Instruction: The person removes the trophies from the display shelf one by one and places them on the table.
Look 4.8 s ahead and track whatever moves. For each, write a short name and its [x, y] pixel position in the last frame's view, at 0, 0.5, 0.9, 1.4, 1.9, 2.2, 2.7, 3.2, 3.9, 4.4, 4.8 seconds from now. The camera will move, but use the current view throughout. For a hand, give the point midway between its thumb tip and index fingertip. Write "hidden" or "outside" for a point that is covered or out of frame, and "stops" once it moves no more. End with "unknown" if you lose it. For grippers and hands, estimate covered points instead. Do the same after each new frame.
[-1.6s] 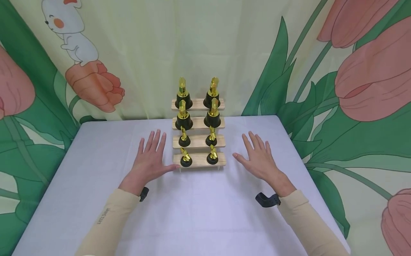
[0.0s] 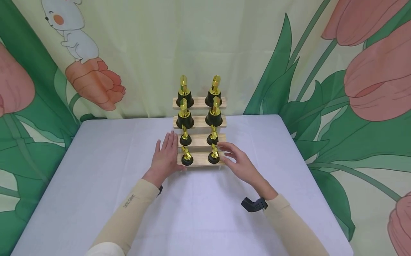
small gold trophy with black base: [214, 155] [214, 155] [214, 156] [214, 157] [213, 157] [216, 158] [221, 161] [214, 167] [199, 179] [193, 183] [191, 186]
right hand: [221, 151] [221, 151] [219, 151] [216, 153] [216, 153] [218, 153] [224, 156] [217, 162] [200, 175] [193, 179] [191, 183]

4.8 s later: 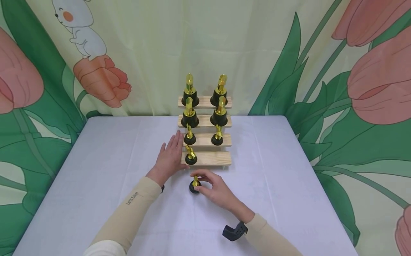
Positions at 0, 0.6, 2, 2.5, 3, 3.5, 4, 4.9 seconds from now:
small gold trophy with black base: [191, 156] [191, 156] [191, 156] [191, 156] [190, 157] [190, 157] [191, 158] [210, 163]
right hand: [195, 182] [195, 184] [201, 163] [196, 152] [192, 151] [191, 152] [193, 152] [210, 158]

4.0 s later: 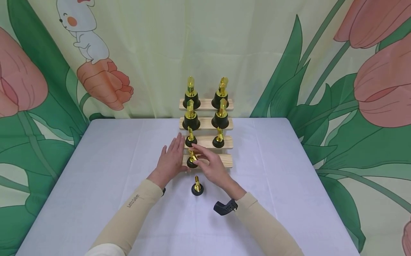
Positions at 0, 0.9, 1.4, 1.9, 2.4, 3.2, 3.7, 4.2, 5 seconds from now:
small gold trophy with black base: [192, 160] [211, 165] [216, 172] [218, 179] [219, 185] stops
right hand: [194, 154] [211, 161] [218, 168] [220, 174] [220, 181] [226, 172] [229, 145] [226, 135] [222, 133]

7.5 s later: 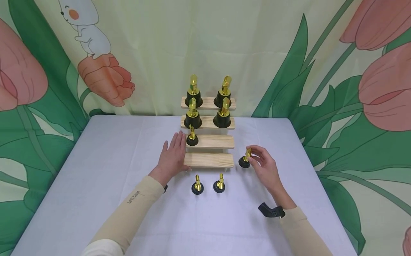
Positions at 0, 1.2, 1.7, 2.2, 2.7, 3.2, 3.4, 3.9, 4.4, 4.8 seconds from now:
small gold trophy with black base: [245, 159] [243, 166] [242, 168] [242, 170] stops
right hand: [251, 152] [248, 159] [248, 162] [248, 165] [248, 165] [251, 157] [248, 152] [238, 144] [225, 140] [215, 138]

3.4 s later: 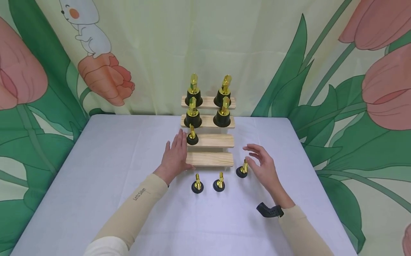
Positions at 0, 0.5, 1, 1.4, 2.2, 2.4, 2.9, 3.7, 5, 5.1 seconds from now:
small gold trophy with black base: [192, 137] [192, 137] [192, 137] [192, 137] [192, 137] [192, 137] [192, 136] [193, 137] [209, 140] [211, 140]
right hand: [248, 151] [238, 143] [225, 138] [215, 137] [200, 132] [197, 129] [193, 129] [194, 130] [213, 132] [215, 132]

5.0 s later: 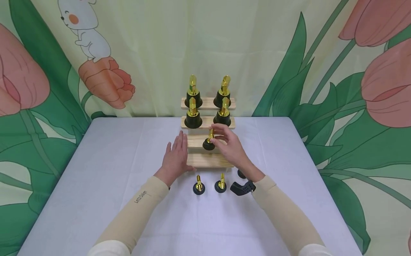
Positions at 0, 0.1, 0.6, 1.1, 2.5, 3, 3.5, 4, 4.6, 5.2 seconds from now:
small gold trophy with black base: [209, 142] [211, 141] [221, 142] [230, 144] [256, 149] [258, 157] [258, 163] [260, 168] [262, 170] [262, 171]
right hand: [213, 133] [215, 133] [226, 134] [236, 135] [264, 141] [265, 148] [265, 154] [267, 159] [269, 162] [270, 163]

